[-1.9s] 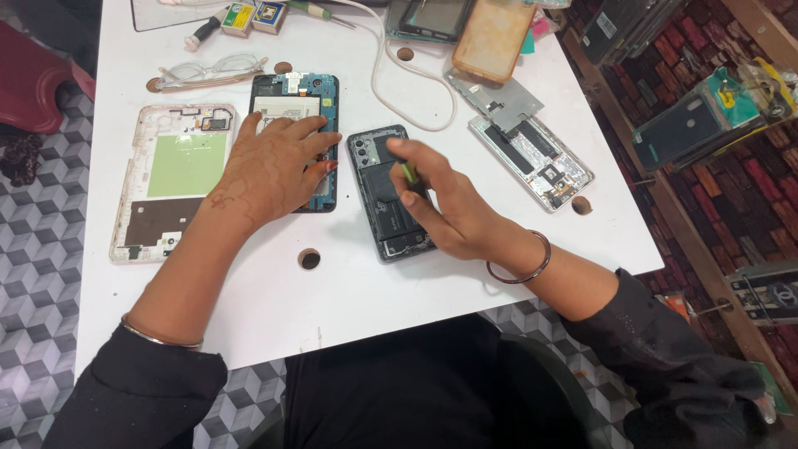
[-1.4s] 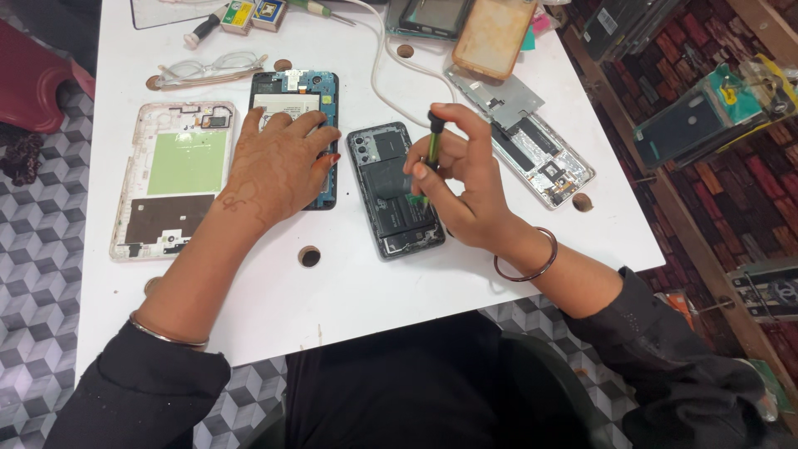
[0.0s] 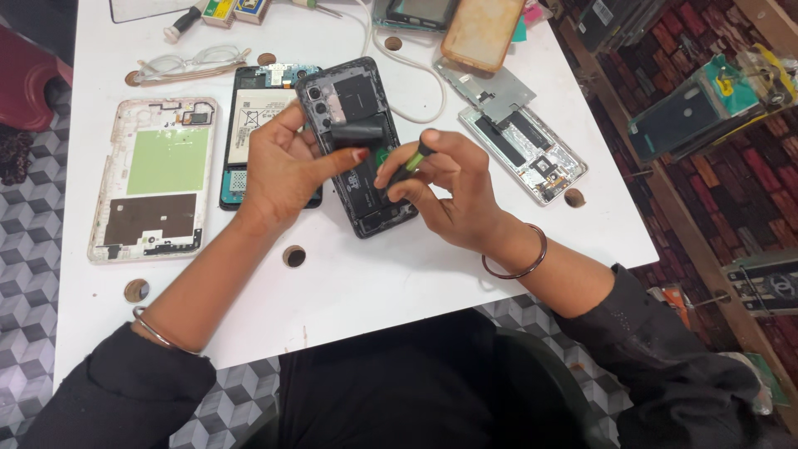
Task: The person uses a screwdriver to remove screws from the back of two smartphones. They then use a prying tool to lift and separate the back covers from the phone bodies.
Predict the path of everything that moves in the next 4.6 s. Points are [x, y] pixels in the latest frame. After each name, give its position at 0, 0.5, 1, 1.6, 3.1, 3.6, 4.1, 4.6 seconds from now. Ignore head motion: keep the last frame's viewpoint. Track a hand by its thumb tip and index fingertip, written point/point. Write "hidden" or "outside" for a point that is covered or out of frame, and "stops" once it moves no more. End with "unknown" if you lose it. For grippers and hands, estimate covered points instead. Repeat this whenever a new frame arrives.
dark gray smartphone with exposed back: [357, 147] [357, 140] [328, 128] [329, 129] [334, 128] [333, 128] [325, 125] [325, 124]
green and black screwdriver: [410, 166] [402, 165] [404, 150] [392, 164] [401, 182] [403, 180] [402, 176] [404, 163]
left hand: [364, 157]/[348, 100] [369, 178]/[338, 87] [349, 158]/[318, 94] [348, 157]/[320, 97] [350, 157]/[321, 97] [351, 158]/[322, 99] [355, 166]/[317, 92] [351, 163]/[313, 97]
right hand: [400, 185]/[427, 139] [391, 188]/[414, 140] [390, 177]/[424, 110] [383, 190]/[401, 131] [405, 201]/[419, 178] [397, 202]/[421, 170] [396, 196]/[421, 169] [389, 182]/[421, 139]

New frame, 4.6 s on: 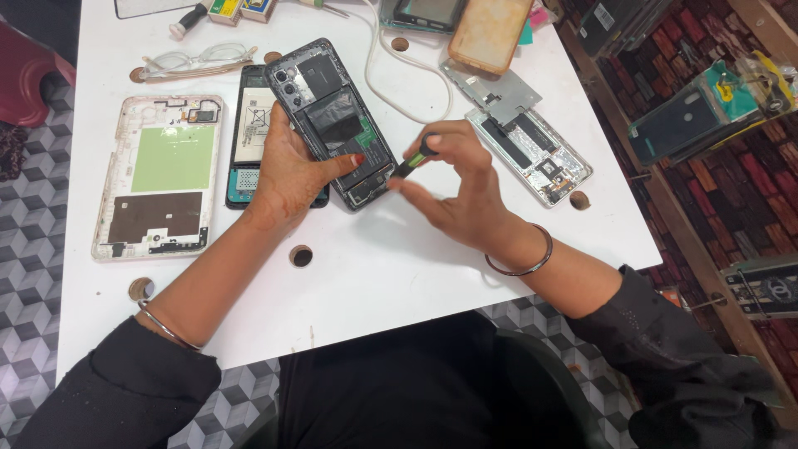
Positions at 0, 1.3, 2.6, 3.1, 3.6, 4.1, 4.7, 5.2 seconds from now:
left hand: [357, 161]/[320, 95] [353, 157]/[314, 100] [353, 153]/[310, 101] stops
right hand: [396, 181]/[432, 138] [396, 188]/[439, 134] [416, 172]/[448, 153] [395, 173]/[435, 134] [399, 173]/[436, 145] [398, 176]/[444, 150] [397, 187]/[427, 154] [414, 178]/[431, 161]

